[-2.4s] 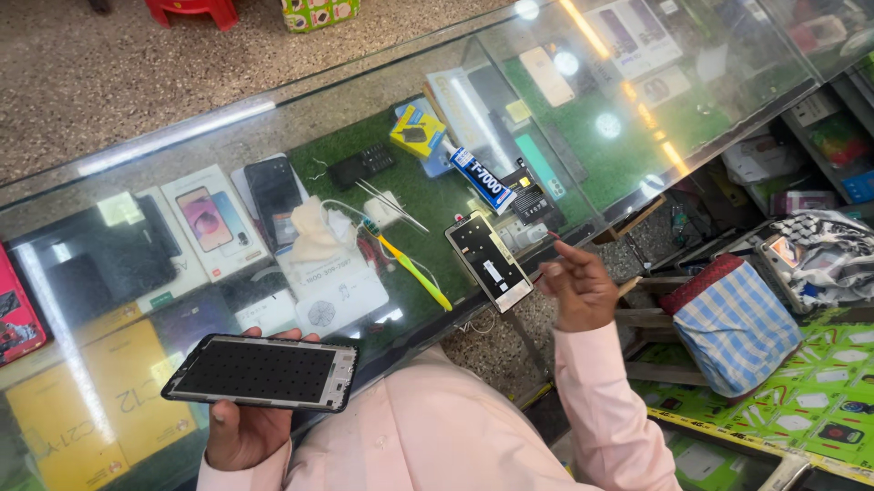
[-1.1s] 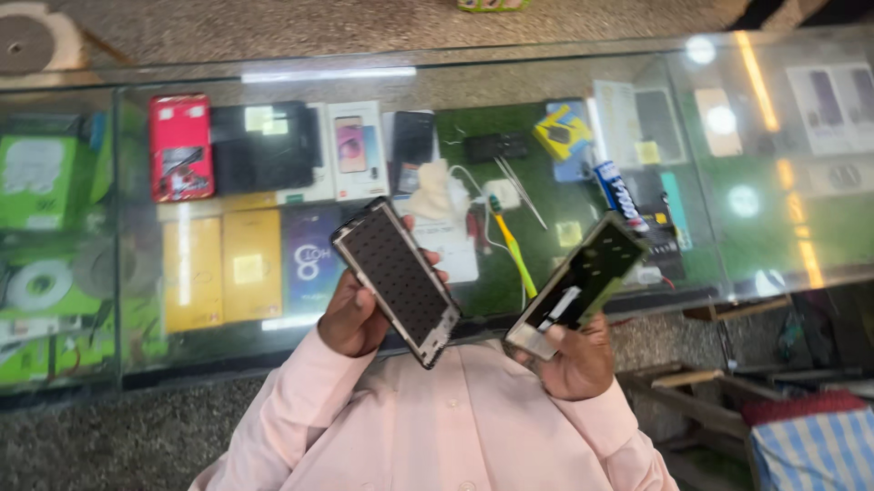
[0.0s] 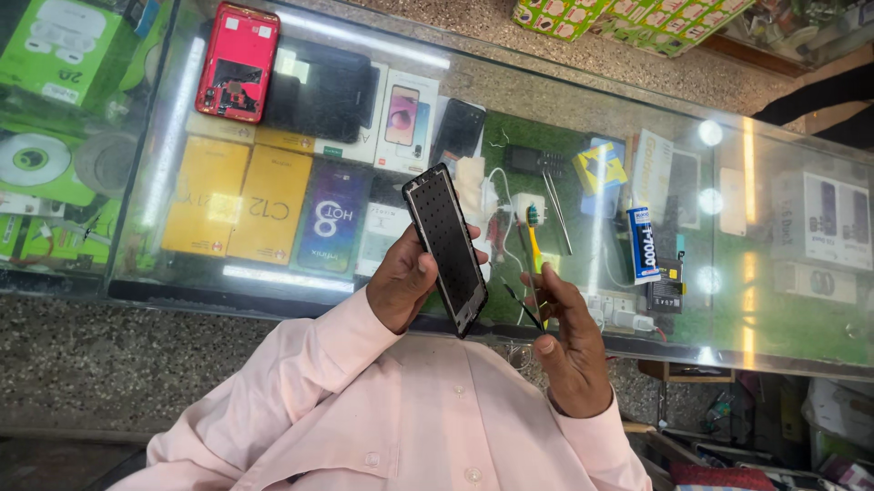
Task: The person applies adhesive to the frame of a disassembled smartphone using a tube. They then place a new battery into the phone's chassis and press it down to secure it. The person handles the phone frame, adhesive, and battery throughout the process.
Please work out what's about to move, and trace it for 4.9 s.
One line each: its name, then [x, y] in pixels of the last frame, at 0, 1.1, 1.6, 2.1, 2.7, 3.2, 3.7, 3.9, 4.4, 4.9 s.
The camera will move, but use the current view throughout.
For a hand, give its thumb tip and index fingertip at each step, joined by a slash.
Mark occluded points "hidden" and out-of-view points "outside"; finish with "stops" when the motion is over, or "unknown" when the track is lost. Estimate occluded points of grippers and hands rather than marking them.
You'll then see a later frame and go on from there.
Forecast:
black smartphone chassis frame: [445, 250] [451, 246] [461, 258] [466, 262] [477, 273] [481, 278] [481, 280] [484, 280] [487, 282] [488, 286]
replacement phone screen with printed film: [533, 273] [509, 278] [505, 281] [504, 286] [500, 279] [494, 280] stops
left hand: [424, 262]/[458, 219] [444, 266]/[459, 210] [461, 275]/[463, 223] [470, 284]/[468, 225] [489, 283]/[468, 228] [492, 291]/[471, 235] [489, 288]/[471, 239] [491, 291]/[473, 240] [496, 299]/[480, 241] [497, 304]/[484, 245]
right hand: [538, 340]/[549, 267] [519, 338]/[552, 263] [510, 335]/[548, 256] [509, 335]/[548, 255] [507, 312]/[527, 250] [498, 314]/[520, 248] [499, 314]/[520, 249] [500, 315]/[522, 250] [496, 321]/[508, 265] [492, 325]/[497, 277]

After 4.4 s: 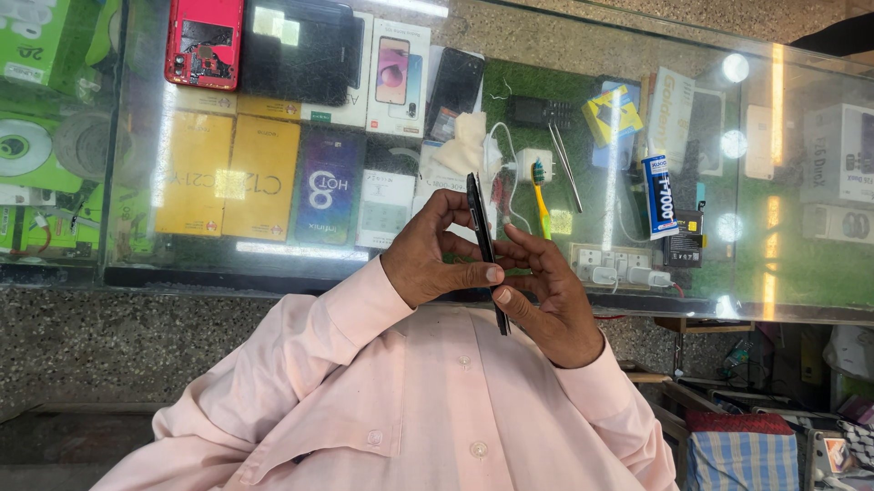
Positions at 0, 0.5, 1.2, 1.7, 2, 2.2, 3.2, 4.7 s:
black smartphone chassis frame: [486, 252] [488, 256] [504, 240] [469, 262] [486, 281] [488, 285] [453, 231] [532, 308]
replacement phone screen with printed film: [492, 252] [492, 256] [504, 241] [468, 266] [484, 288] [487, 293] [453, 231] [531, 312]
left hand: [495, 271]/[479, 207] [497, 276]/[483, 211] [460, 291]/[455, 204] [416, 261]/[422, 238] [429, 286]/[436, 260] [436, 290]/[441, 264] [416, 235]/[409, 207] [534, 335]/[534, 315]
right hand: [497, 293]/[510, 232] [493, 297]/[498, 245] [559, 282]/[557, 260] [533, 300]/[555, 301] [548, 311]/[561, 297] [552, 314]/[562, 300] [557, 323]/[604, 285] [552, 320]/[555, 300]

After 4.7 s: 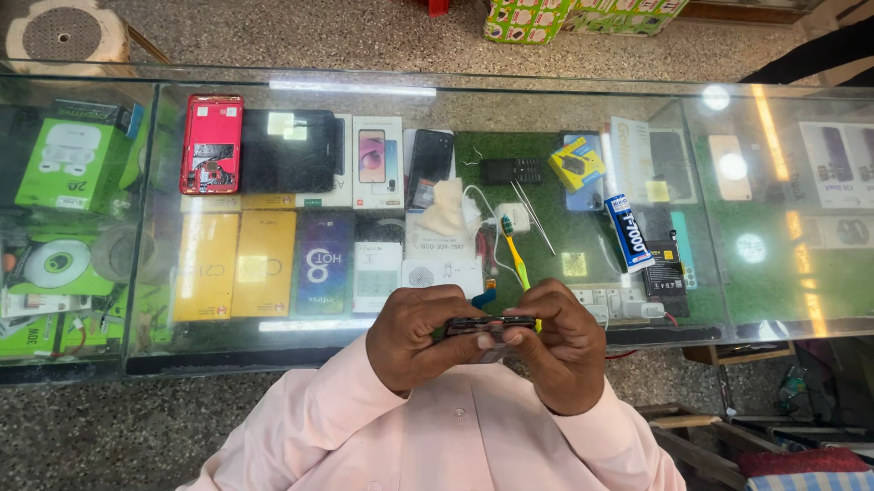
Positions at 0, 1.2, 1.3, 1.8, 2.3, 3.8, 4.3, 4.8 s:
black smartphone chassis frame: [489, 323] [482, 309] [476, 306] [476, 307] [487, 316] [428, 274] [435, 255] [450, 255]
replacement phone screen with printed film: [489, 327] [482, 312] [476, 310] [476, 309] [487, 318] hidden hidden hidden
left hand: [489, 345]/[489, 328] [472, 306]/[454, 311] [469, 302]/[458, 309] [470, 299]/[460, 305] [478, 313]/[459, 317] [395, 276]/[404, 247] [419, 242]/[417, 221] [433, 236]/[417, 212]
right hand: [510, 333]/[513, 316] [511, 314]/[518, 321] [506, 315]/[514, 320] [516, 322]/[576, 313] [532, 295]/[531, 284] [476, 316]/[498, 292] [461, 332]/[461, 298] [465, 331]/[466, 295]

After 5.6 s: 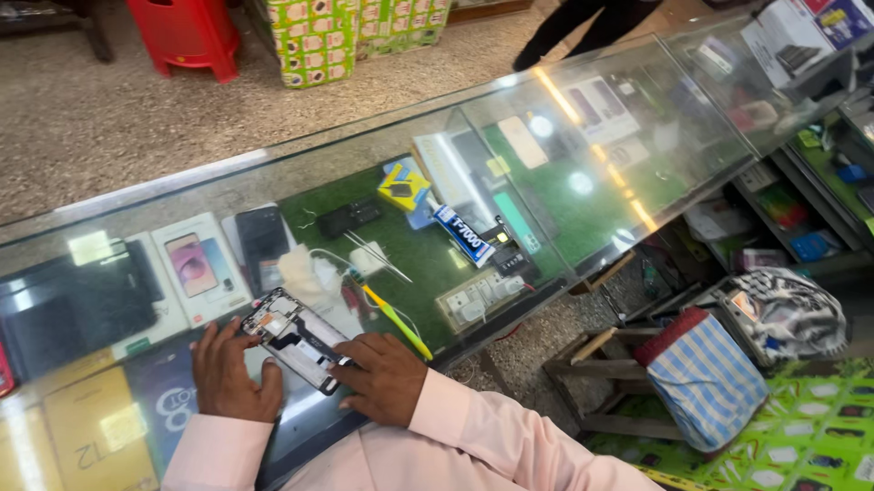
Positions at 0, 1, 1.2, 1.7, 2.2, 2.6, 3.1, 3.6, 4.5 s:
right hand: [347, 409]/[331, 371] [287, 360]/[277, 346] [286, 355]/[272, 345] [291, 356]/[272, 347] [296, 356]/[276, 350] stops

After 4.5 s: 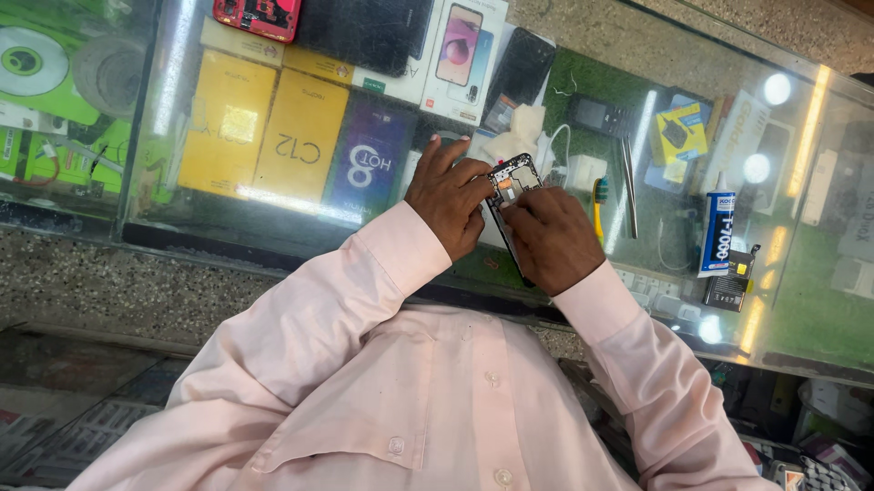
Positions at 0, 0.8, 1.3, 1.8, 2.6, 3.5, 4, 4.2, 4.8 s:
black smartphone chassis frame: [519, 205] [521, 202] [519, 190] [517, 185] [513, 188] [517, 201] [519, 203] [514, 204] [515, 209]
left hand: [469, 211]/[493, 187] [470, 211]/[491, 187] [469, 205]/[483, 188] [471, 204]/[482, 189] [475, 201]/[485, 190] [472, 212]/[486, 195] [473, 212]/[483, 204] [468, 195]/[488, 172] [483, 190]/[499, 152]
right hand: [511, 229]/[505, 212] [520, 226]/[506, 207] [516, 220]/[501, 199] [515, 215]/[500, 194] [512, 223]/[495, 194] [545, 228]/[541, 213] [533, 279]/[542, 260] [514, 293]/[523, 272] [518, 281]/[525, 254]

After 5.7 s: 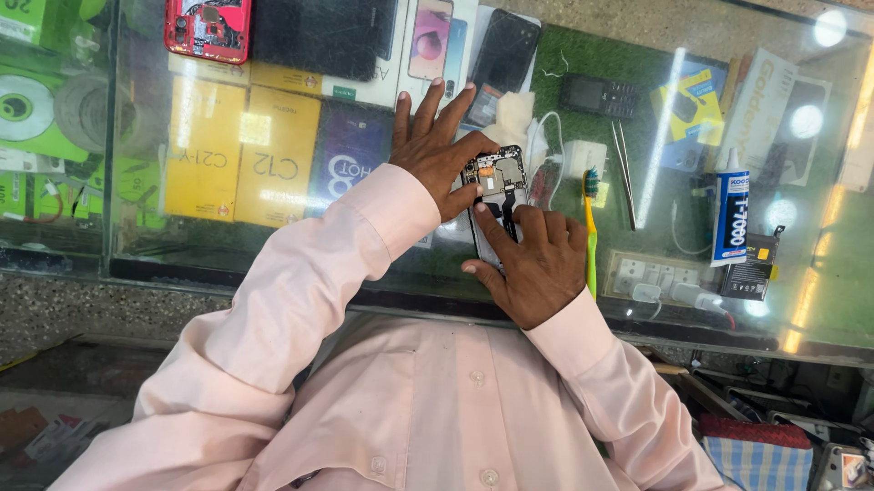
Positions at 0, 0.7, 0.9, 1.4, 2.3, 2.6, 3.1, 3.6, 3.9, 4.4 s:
black smartphone chassis frame: [498, 205] [502, 208] [499, 211] [501, 211] [483, 214] [474, 218] [474, 221] [471, 217] stops
black phone battery: [748, 269] [748, 269] [748, 269] [748, 269] [747, 261] [746, 255] [738, 271] [758, 289] [706, 286] [626, 275]
left hand: [474, 193]/[490, 154] [478, 193]/[495, 154] [480, 190]/[494, 156] [482, 187]/[497, 155] [468, 188]/[484, 154] [455, 192]/[476, 155] [456, 194]/[478, 156] [453, 192]/[476, 155] [447, 189]/[472, 152] [445, 190]/[471, 153]
right hand: [464, 267]/[481, 209] [488, 205]/[498, 197] [487, 201]/[497, 207] [485, 203]/[488, 206] [715, 273]/[786, 263] [718, 266]/[811, 250] [758, 261]/[768, 256] [795, 298]/[801, 289] [738, 293]/[745, 282] [659, 287]/[667, 273]

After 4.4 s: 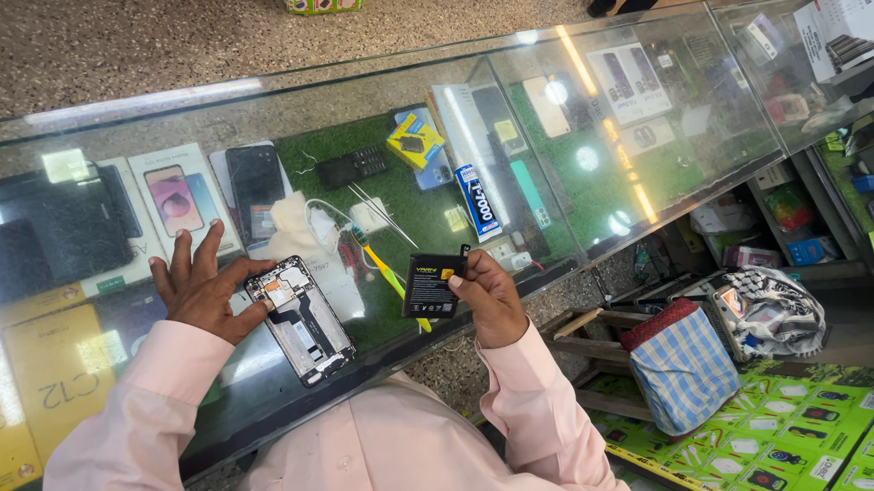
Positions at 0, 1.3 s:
black phone battery: [434, 286] [377, 303]
left hand: [269, 313]/[271, 272] [287, 305]/[288, 264]
right hand: [457, 280]/[454, 267] [406, 303]/[402, 282]

